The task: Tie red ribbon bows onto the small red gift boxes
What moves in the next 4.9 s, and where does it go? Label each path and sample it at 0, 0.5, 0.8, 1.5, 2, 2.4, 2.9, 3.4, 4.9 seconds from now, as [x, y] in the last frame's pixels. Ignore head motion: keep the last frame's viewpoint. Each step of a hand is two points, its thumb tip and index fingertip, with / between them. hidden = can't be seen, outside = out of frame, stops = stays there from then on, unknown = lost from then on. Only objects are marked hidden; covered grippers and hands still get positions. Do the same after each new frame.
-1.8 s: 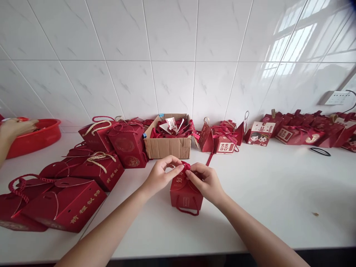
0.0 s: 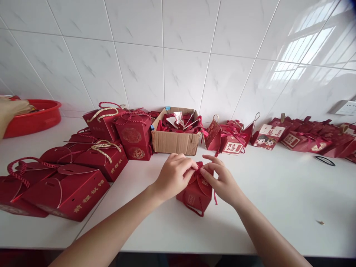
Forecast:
red satin ribbon: [199, 168] [198, 164] [199, 165] [194, 175] [195, 170] [191, 172] [188, 178] [190, 173] [193, 170]
left hand: [193, 167]/[196, 172] [194, 165]/[193, 162] [197, 171]/[196, 173] [192, 170]/[192, 173] [193, 169]/[198, 168] [193, 169]/[193, 166] [188, 164]/[189, 168] [190, 164]/[187, 173] [194, 161]/[188, 168]
right hand: [201, 168]/[202, 177] [199, 167]/[197, 179] [200, 166]/[196, 176] [204, 166]/[209, 168] [201, 161]/[197, 162] [201, 167]/[197, 168] [202, 175]/[187, 179] [205, 164]/[197, 158] [198, 163]/[197, 153]

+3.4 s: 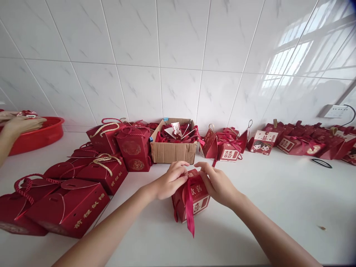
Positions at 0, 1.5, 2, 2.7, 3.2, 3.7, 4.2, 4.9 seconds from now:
red gift box with white double-happiness label: [191, 197] [191, 195] [189, 189] [187, 193] [187, 194] [186, 195] [183, 192] [185, 190]
left hand: [188, 174]/[186, 183] [191, 170]/[186, 178] [193, 171]/[182, 177] [196, 179]/[182, 180] [188, 171]/[186, 179] [186, 171]/[185, 180] [184, 171]/[178, 180] [185, 170]/[183, 178]
right hand: [203, 173]/[195, 167] [195, 172]/[194, 163] [197, 173]/[195, 175] [201, 171]/[203, 175] [205, 167]/[201, 169] [189, 184]/[189, 185] [191, 184]/[193, 187] [205, 177]/[203, 174]

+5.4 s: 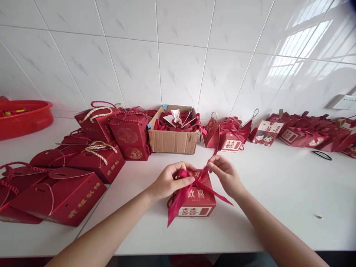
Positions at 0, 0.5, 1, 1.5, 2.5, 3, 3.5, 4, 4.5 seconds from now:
red gift box with white double-happiness label: [195, 197] [184, 192] [185, 183] [196, 171] [234, 142] stops
red satin ribbon: [195, 182] [239, 130] stops
left hand: [194, 177]/[181, 179] [178, 156]/[181, 162] [175, 157]/[181, 161] [175, 158]/[180, 161] [194, 173]/[194, 181] [190, 171]/[190, 178] [190, 173]/[188, 176] [190, 176]/[187, 178] [189, 178]/[186, 178]
right hand: [211, 164]/[210, 164] [214, 235]/[200, 157] [194, 201]/[204, 153] [198, 187]/[210, 148] [277, 193]/[284, 187] [222, 132]/[219, 136] [235, 113]/[239, 105] [225, 132]/[226, 127] [227, 128]/[227, 123]

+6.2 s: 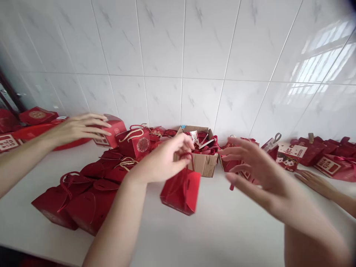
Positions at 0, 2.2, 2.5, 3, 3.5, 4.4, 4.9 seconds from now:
red gift box with red cord handles: [181, 191] hidden [234, 197] [237, 199] [240, 189] [220, 196] [220, 196]
red gift box with gold rope handles: [134, 144] [156, 209] [158, 199] [149, 179] [165, 175] stops
left hand: [190, 159]/[193, 151] [164, 170]/[163, 167] [157, 166]/[161, 161] [145, 151]/[149, 148] [166, 161]/[168, 143] [201, 201]/[211, 181] [205, 197]/[211, 186]

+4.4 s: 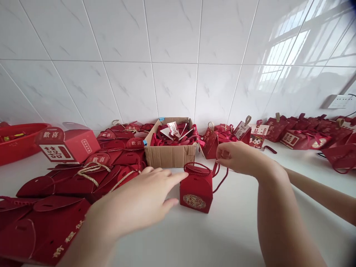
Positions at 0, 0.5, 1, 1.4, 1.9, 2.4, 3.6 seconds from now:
red satin ribbon: hidden hidden hidden hidden [200, 141] [203, 134] [224, 148]
left hand: [175, 201]/[187, 176] [182, 195]/[190, 180] unknown
right hand: [221, 160]/[221, 161] [217, 169]/[207, 172] [200, 171]/[190, 173] [198, 164]/[184, 157] [201, 145]/[203, 137] [213, 125]/[212, 128] [289, 156]/[282, 149]

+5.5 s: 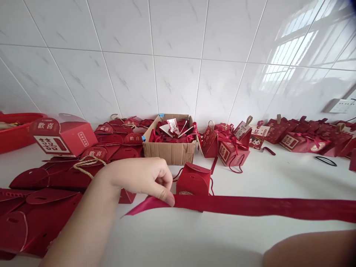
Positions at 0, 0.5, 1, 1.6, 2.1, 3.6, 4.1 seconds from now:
red gift box with red cord handles: [194, 183] [194, 183] [195, 187] [183, 188] [185, 187] stops
red satin ribbon: [250, 206] [260, 218] [285, 183] [230, 182] [225, 185] [206, 167] [204, 180]
left hand: [177, 205]/[159, 204] [187, 225]/[168, 212] [197, 185]/[202, 170] [186, 186]/[186, 171] [191, 174]/[187, 174] [178, 178]/[173, 173] [178, 171]/[177, 162]

